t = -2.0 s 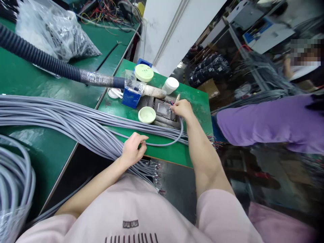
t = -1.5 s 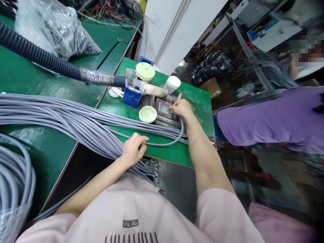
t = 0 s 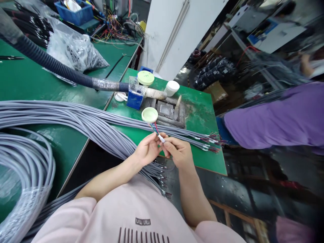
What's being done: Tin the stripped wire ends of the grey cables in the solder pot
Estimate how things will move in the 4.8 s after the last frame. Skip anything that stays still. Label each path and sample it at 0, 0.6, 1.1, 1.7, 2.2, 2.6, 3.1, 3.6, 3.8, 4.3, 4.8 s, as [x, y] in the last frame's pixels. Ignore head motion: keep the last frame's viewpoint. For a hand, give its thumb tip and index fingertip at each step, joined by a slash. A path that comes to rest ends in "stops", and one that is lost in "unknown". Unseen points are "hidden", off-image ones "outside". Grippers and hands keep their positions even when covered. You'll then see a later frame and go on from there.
grey cable with stripped wire ends: [165, 142] [163, 135] [173, 160] [191, 144] [182, 133] [181, 130] [188, 127] [183, 120] [182, 119] [186, 122] [193, 153]
left hand: [158, 132]/[164, 137] [168, 140]/[166, 138] [162, 134]/[161, 135] [149, 134]/[151, 133] [147, 134]/[148, 134] [148, 134]/[149, 134] [147, 134]/[148, 134] [148, 134]/[150, 131] [148, 134]/[151, 131] [148, 135]/[151, 132] [148, 135]/[149, 134]
right hand: [163, 142]/[159, 147] [163, 132]/[163, 136] [169, 134]/[163, 130] [176, 112]/[168, 110] [164, 105]/[159, 107] [160, 104]/[158, 108] [173, 98]/[169, 102] [183, 98]/[179, 103] [182, 99]/[179, 102] [183, 100]/[179, 103] [188, 126]/[184, 124]

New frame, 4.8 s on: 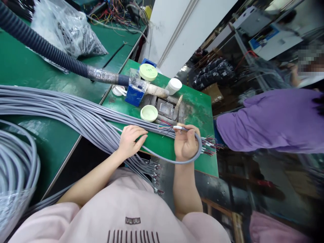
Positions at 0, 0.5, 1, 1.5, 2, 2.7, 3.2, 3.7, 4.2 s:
grey cable with stripped wire ends: [193, 159] [190, 169] [189, 171] [188, 171] [179, 178] [172, 152] [169, 181] [171, 179] [178, 157]
left hand: [146, 136]/[148, 134] [146, 136]/[148, 135] [144, 136]/[146, 136] [147, 139]/[148, 138] [163, 139]/[164, 137] [172, 144]/[168, 142] [167, 138]/[162, 141] [161, 139]/[159, 136] [145, 138]/[147, 134]
right hand: [190, 129]/[187, 127] [189, 140]/[184, 137] [187, 145]/[182, 141] [186, 144]/[182, 141] unknown

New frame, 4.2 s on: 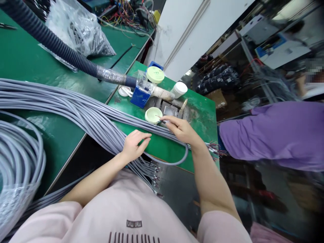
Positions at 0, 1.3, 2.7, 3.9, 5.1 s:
grey cable with stripped wire ends: [182, 161] [188, 145] [186, 180] [182, 144] [182, 144]
grey cable with stripped wire ends: hidden hidden hidden [180, 180] [173, 166]
left hand: [149, 139]/[152, 136] [150, 140]/[153, 138] [153, 140]/[155, 139] [168, 157]/[168, 152] [167, 158]/[166, 157]
right hand: [167, 124]/[159, 120] [178, 112]/[175, 110] [198, 162]/[190, 149] [196, 159]/[187, 153] [171, 169]/[159, 167]

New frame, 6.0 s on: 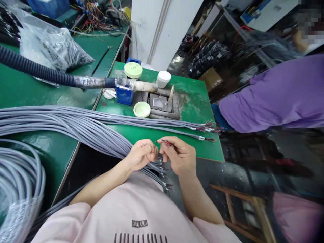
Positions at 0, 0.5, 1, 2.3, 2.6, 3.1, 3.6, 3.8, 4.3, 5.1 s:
grey cable with stripped wire ends: [167, 144] [167, 146] [167, 146] [161, 142] [159, 143] [166, 144] [165, 144] [160, 145] [165, 142] [165, 133]
left hand: [151, 145]/[150, 153] [154, 145]/[148, 155] [154, 145]/[149, 156] [155, 142]/[149, 148] [156, 142]/[150, 146] [153, 142]/[146, 151] [153, 145]/[146, 148] [152, 146]/[146, 148] [153, 144]/[144, 152] [157, 137]/[153, 144]
right hand: [163, 144]/[158, 142] [157, 145]/[150, 146] [160, 146]/[151, 146] [158, 142]/[153, 144] [157, 143]/[154, 145] [158, 144]/[152, 145] [155, 144]/[152, 150] [155, 146]/[154, 151] [157, 143]/[153, 145] [160, 134]/[156, 135]

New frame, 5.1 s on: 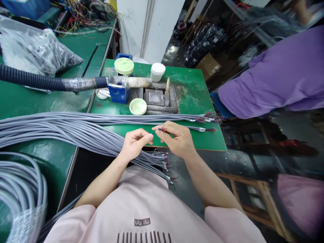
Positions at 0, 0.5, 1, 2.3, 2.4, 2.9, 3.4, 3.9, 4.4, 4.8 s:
grey cable with stripped wire ends: [161, 130] [167, 157] [164, 150] [162, 141] [162, 139] [162, 138] [168, 131] [169, 130] [169, 131] [164, 135]
left hand: [154, 135]/[151, 142] [146, 128]/[145, 126] [144, 125]/[143, 124] [145, 125]/[145, 128] [141, 129]/[142, 131] [139, 131]/[140, 133] stops
right hand: [156, 131]/[153, 133] [148, 123]/[153, 132] [143, 120]/[148, 126] [140, 104]/[143, 109] [139, 103]/[141, 107] [136, 104]/[139, 106] [156, 93]/[158, 96] [157, 95]/[159, 97] [153, 93]/[155, 97] [137, 104]/[140, 106]

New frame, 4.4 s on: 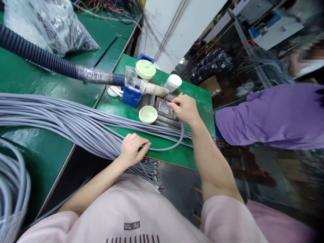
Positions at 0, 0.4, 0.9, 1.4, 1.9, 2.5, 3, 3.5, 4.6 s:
grey cable with stripped wire ends: [174, 146] [169, 149] [172, 148] [172, 142] [175, 155] [182, 182] [168, 152] [175, 191] [169, 185]
left hand: [149, 144]/[149, 144] [149, 144]/[148, 144] [149, 144]/[148, 144] [149, 144]/[149, 144] [150, 143]/[149, 142] [162, 138]/[159, 138] [169, 153]/[169, 150] [179, 171]/[172, 165] [168, 165]/[167, 161]
right hand: [168, 103]/[168, 108] [148, 110]/[150, 114] [159, 105]/[160, 109] [167, 106]/[169, 107] [171, 110]/[173, 116] [167, 146]/[167, 152] [169, 158]/[167, 166] [169, 150]/[165, 153] [168, 152]/[165, 156]

